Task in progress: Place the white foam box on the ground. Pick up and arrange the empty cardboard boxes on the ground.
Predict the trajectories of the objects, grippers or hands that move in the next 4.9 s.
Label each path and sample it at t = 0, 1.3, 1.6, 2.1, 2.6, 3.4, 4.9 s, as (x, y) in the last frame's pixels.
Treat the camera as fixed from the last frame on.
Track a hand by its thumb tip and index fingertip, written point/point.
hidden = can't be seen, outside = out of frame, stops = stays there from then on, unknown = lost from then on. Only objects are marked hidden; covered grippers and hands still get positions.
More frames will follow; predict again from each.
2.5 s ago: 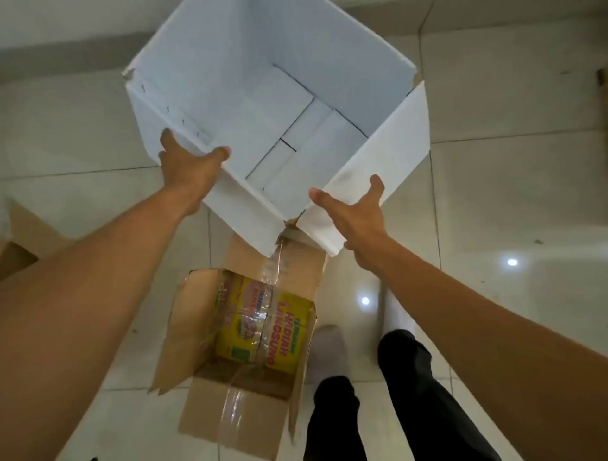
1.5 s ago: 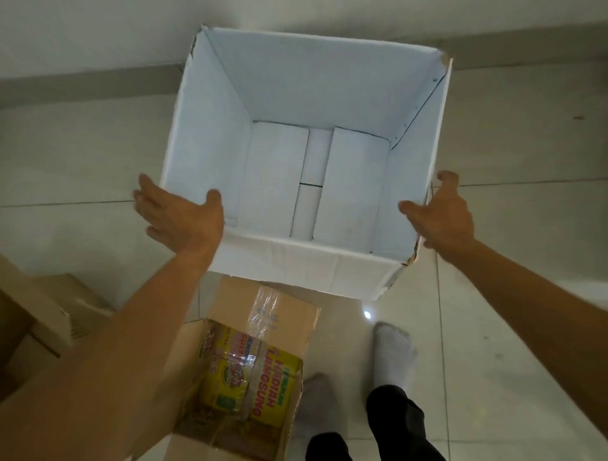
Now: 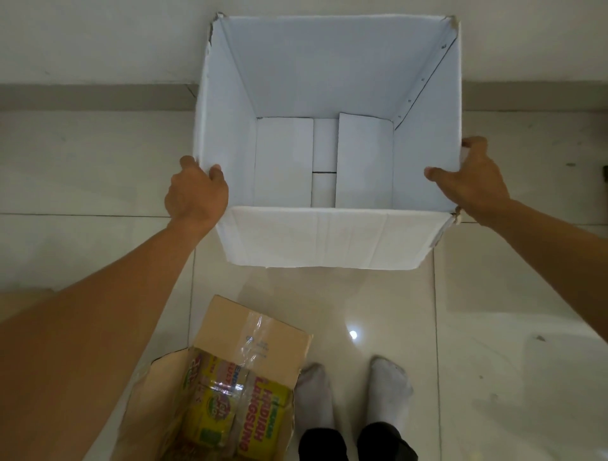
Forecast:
large white box: (328, 147) (359, 141) stops
plain brown cardboard box: (19, 302) (19, 302) (19, 302) (44, 339) (46, 342) (76, 339) (30, 353)
left hand: (212, 163)/(190, 163) outside outside outside outside outside outside
right hand: (426, 169)/(462, 144) outside outside/(16, 425) (3, 367)/(14, 322) (28, 379)/(35, 350) outside/(63, 458) outside

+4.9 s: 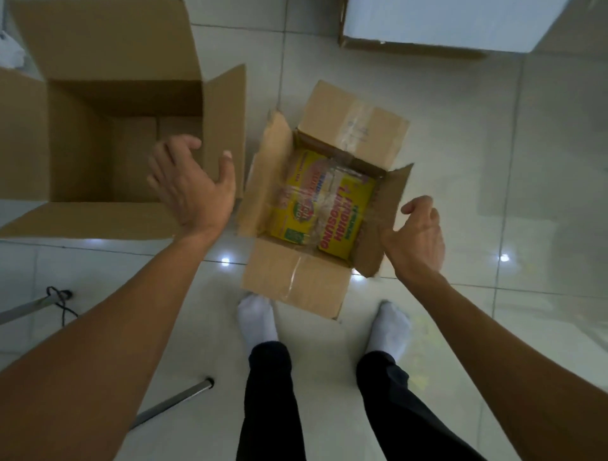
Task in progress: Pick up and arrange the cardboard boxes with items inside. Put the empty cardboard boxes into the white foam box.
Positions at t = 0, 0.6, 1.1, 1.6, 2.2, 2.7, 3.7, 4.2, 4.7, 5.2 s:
plain brown cardboard box: (119, 138) (119, 138) (119, 138) (119, 138) (119, 138) (119, 138) (119, 138) (146, 142) (136, 140) (150, 101)
small cardboard box with yellow print inside: (321, 204) (329, 200) (370, 203) (377, 203) (395, 201) (392, 202) (398, 200) stops
left hand: (225, 153)/(194, 144) (258, 210)/(248, 202) (362, 251)/(342, 262) (352, 263)/(356, 269) (412, 272)/(414, 276) (408, 269)/(412, 279) (165, 165)/(166, 187) (27, 160)/outside outside outside
right hand: (390, 213)/(406, 210) (406, 227)/(400, 226) (451, 160)/(451, 139) (427, 293)/(439, 309) (448, 270)/(448, 265) (443, 273)/(445, 270) (255, 177)/(269, 167) (219, 158)/(244, 147) (198, 147)/(201, 148) (274, 93)/(277, 113)

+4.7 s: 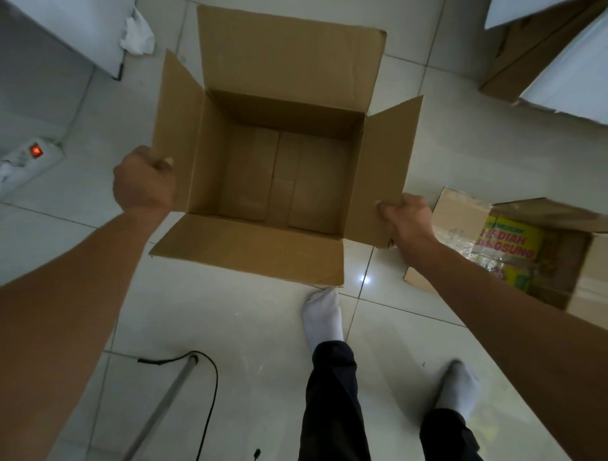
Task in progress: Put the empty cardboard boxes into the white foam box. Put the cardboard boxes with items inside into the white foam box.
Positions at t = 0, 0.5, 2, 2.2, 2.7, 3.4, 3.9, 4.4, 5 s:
plain brown cardboard box: (277, 162) (365, 157) outside outside outside outside outside outside outside
left hand: (164, 158)/(156, 167) (242, 149)/(237, 180) outside outside outside outside outside outside (514, 212)/(490, 186)
right hand: (379, 199)/(382, 201) (565, 206)/(578, 234) outside outside outside outside outside outside outside

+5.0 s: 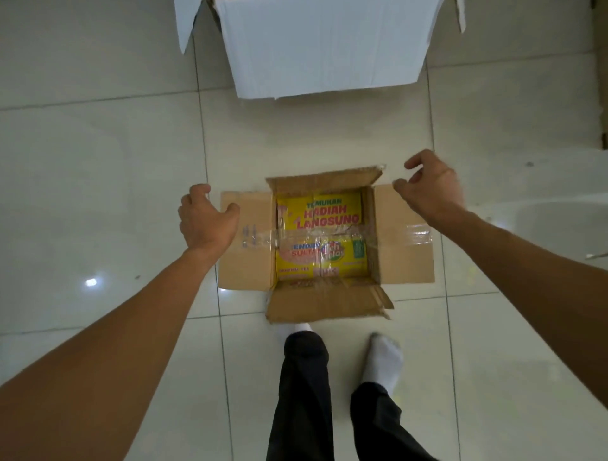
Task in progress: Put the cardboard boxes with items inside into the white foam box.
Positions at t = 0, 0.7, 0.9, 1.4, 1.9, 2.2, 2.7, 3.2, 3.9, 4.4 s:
small cardboard box with yellow print inside: (323, 240) (324, 239) (323, 238) (322, 244) (332, 217) (347, 127) outside outside outside outside
left hand: (233, 204)/(208, 188) (254, 255)/(213, 245) (257, 254)/(222, 246) (243, 254)/(242, 255) (222, 229)/(209, 262) (176, 126)/(163, 171) outside outside outside outside
right hand: (397, 180)/(407, 163) (408, 253)/(436, 230) (406, 248)/(431, 235) (407, 250)/(405, 240) (463, 214)/(460, 223) (551, 114)/(538, 131) outside outside outside outside

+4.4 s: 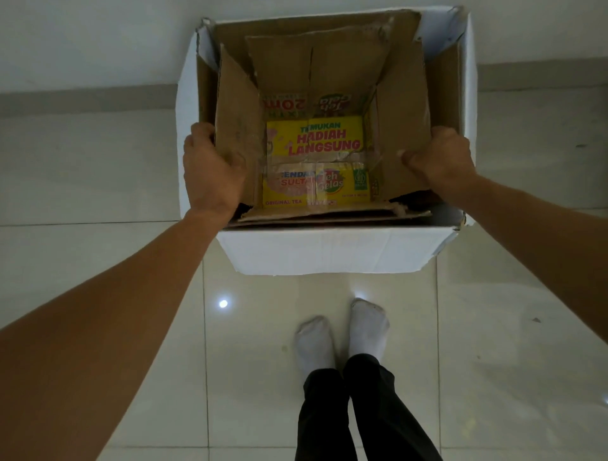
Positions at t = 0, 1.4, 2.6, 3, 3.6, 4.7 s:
large white box: (328, 233) (328, 233) (328, 233) (328, 233) (323, 142) (356, 195)
plain brown cardboard box: (333, 124) (333, 124) (333, 124) (333, 124) (333, 124) (355, 173)
small cardboard box with yellow print inside: (318, 152) (315, 155) (313, 151) (315, 152) (316, 151) (342, 192)
left hand: (233, 151)/(222, 139) (280, 190)/(251, 154) (321, 176)/(265, 136) (309, 190)/(246, 132) (229, 181)/(174, 154) (241, 221)/(240, 218)
right hand: (399, 146)/(419, 136) (382, 186)/(381, 154) (350, 151)/(352, 109) (383, 204)/(381, 148) (427, 162)/(445, 114) (465, 210)/(468, 209)

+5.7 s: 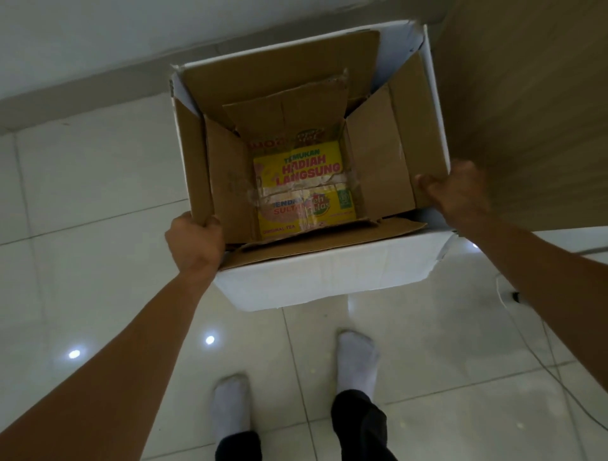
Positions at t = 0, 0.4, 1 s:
large white box: (312, 176) (361, 154) (376, 148)
plain brown cardboard box: (309, 157) (357, 133) (376, 127)
small cardboard box with yellow print inside: (302, 181) (339, 162) (351, 159)
left hand: (207, 219)/(207, 220) (257, 198)/(256, 200) (274, 203)/(266, 205)
right hand: (417, 174)/(436, 168) (463, 155)/(487, 149) (402, 175)/(406, 188)

